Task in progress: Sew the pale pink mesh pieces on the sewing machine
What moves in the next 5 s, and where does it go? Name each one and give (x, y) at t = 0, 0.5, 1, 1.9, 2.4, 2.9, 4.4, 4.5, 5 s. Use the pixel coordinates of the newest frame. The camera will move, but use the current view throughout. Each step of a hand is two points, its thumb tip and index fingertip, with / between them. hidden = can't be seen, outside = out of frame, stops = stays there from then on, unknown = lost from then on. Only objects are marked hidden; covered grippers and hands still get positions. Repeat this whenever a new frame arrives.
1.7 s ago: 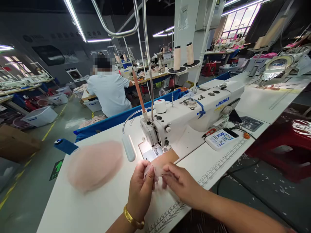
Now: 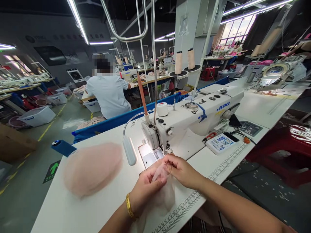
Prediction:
sheer pale pink mesh piece: (162, 186) (166, 182) (167, 181) (165, 179) (165, 179) (160, 193) (157, 198) (157, 198) (161, 201)
left hand: (168, 177)/(166, 180) (171, 195)/(164, 198) (171, 206)/(164, 207) (166, 185)/(168, 190) (166, 186)/(166, 191) (162, 169)/(157, 176) (163, 172)/(156, 176) (159, 173)/(156, 180) (157, 177)/(163, 185)
right hand: (162, 165)/(164, 168) (164, 157)/(171, 169) (169, 153)/(174, 163) (171, 150)/(175, 161) (171, 150)/(176, 163) (164, 165)/(171, 179) (165, 173)/(166, 177) (166, 174)/(166, 177) (166, 177)/(166, 180)

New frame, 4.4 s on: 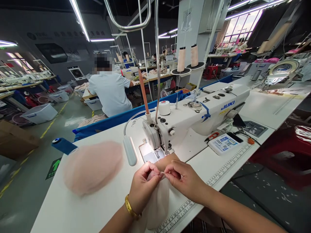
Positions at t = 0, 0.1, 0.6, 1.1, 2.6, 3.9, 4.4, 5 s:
sheer pale pink mesh piece: (158, 199) (159, 199) (162, 203) (162, 199) (162, 201) (161, 209) (164, 204) (163, 207)
left hand: (164, 173)/(157, 177) (161, 174)/(157, 181) (158, 178)/(164, 186) (158, 178)/(162, 187) (159, 178)/(163, 187) (174, 186)/(169, 192) (169, 175)/(166, 189) (167, 176)/(169, 183)
right hand: (167, 174)/(167, 178) (168, 175)/(167, 178) (168, 179)/(167, 181) (170, 176)/(174, 180) (169, 174)/(172, 175) (178, 166)/(180, 172) (170, 174)/(173, 178) (170, 175)/(173, 178)

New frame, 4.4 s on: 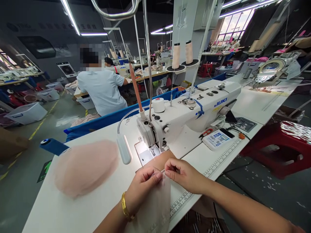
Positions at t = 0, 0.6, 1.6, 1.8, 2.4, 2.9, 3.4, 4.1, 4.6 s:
sheer pale pink mesh piece: (158, 201) (158, 203) (155, 202) (156, 201) (157, 201) (159, 206) (159, 197) (160, 200) (156, 221)
left hand: (164, 172)/(161, 185) (162, 173)/(164, 180) (160, 169)/(158, 182) (158, 170)/(156, 182) (158, 169)/(158, 183) (159, 174)/(161, 183) (156, 169)/(157, 183) (163, 170)/(157, 184) (175, 202)/(162, 203)
right hand: (165, 171)/(168, 175) (165, 172)/(168, 175) (165, 165)/(171, 170) (163, 170)/(167, 174) (163, 169)/(169, 173) (162, 173)/(165, 176) (163, 167)/(168, 172) (172, 161)/(174, 166) (178, 145)/(181, 151)

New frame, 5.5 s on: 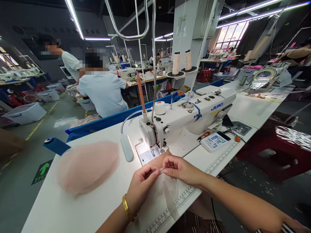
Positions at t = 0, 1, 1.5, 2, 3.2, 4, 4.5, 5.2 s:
sheer pale pink mesh piece: (165, 193) (165, 179) (166, 178) (165, 175) (158, 160) (160, 167) (160, 169) (158, 162)
left hand: (162, 170)/(160, 177) (152, 165)/(154, 167) (153, 165)/(158, 166) (153, 164)/(157, 160) (149, 170)/(154, 168) (156, 170)/(160, 174) (158, 172)/(162, 175) (152, 166)/(158, 166)
right hand: (162, 171)/(166, 172) (159, 159)/(160, 162) (162, 160)/(158, 163) (162, 156)/(157, 158) (160, 152)/(161, 160) (166, 167)/(170, 170) (169, 168)/(169, 170) (163, 163)/(159, 160)

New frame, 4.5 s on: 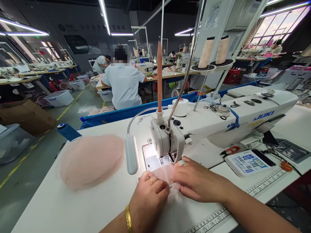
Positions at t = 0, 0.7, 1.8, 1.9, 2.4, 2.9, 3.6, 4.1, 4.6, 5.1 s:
sheer pale pink mesh piece: (168, 183) (167, 173) (167, 176) (167, 176) (165, 175) (164, 172) (161, 166) (161, 169) (170, 179) (169, 182)
left hand: (165, 186)/(170, 192) (159, 176)/(166, 178) (156, 184)/(162, 192) (153, 184)/(160, 191) (157, 180)/(161, 187) (158, 173)/(162, 176) (157, 169)/(161, 171) (163, 180)/(150, 182) (158, 182)/(155, 190) (161, 179)/(166, 182)
right hand: (179, 185)/(180, 187) (172, 175)/(168, 169) (172, 185)/(178, 185) (172, 183)/(178, 184) (172, 178)/(174, 180) (172, 173)/(173, 176) (171, 167)/(166, 163) (174, 163)/(170, 164) (180, 165)/(176, 171) (178, 175)/(176, 182)

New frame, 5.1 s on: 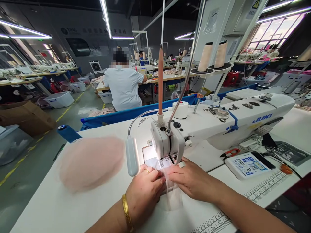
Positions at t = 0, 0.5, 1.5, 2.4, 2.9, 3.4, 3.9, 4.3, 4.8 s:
sheer pale pink mesh piece: (170, 184) (168, 181) (163, 170) (166, 178) (160, 165) (162, 171) (159, 163) (156, 161) (152, 168)
left hand: (161, 181)/(166, 184) (159, 177)/(164, 181) (164, 170)/(163, 172) (162, 182)/(167, 190) (162, 172)/(165, 178) (155, 184)/(160, 193) (158, 171)/(162, 174) (155, 169)/(156, 163) (142, 181)/(143, 188)
right hand: (178, 177)/(176, 184) (179, 174)/(169, 176) (169, 168)/(168, 175) (175, 178)/(181, 184) (169, 185)/(166, 173) (176, 177)/(177, 185) (175, 169)/(168, 169) (173, 165)/(166, 166) (172, 172)/(164, 173)

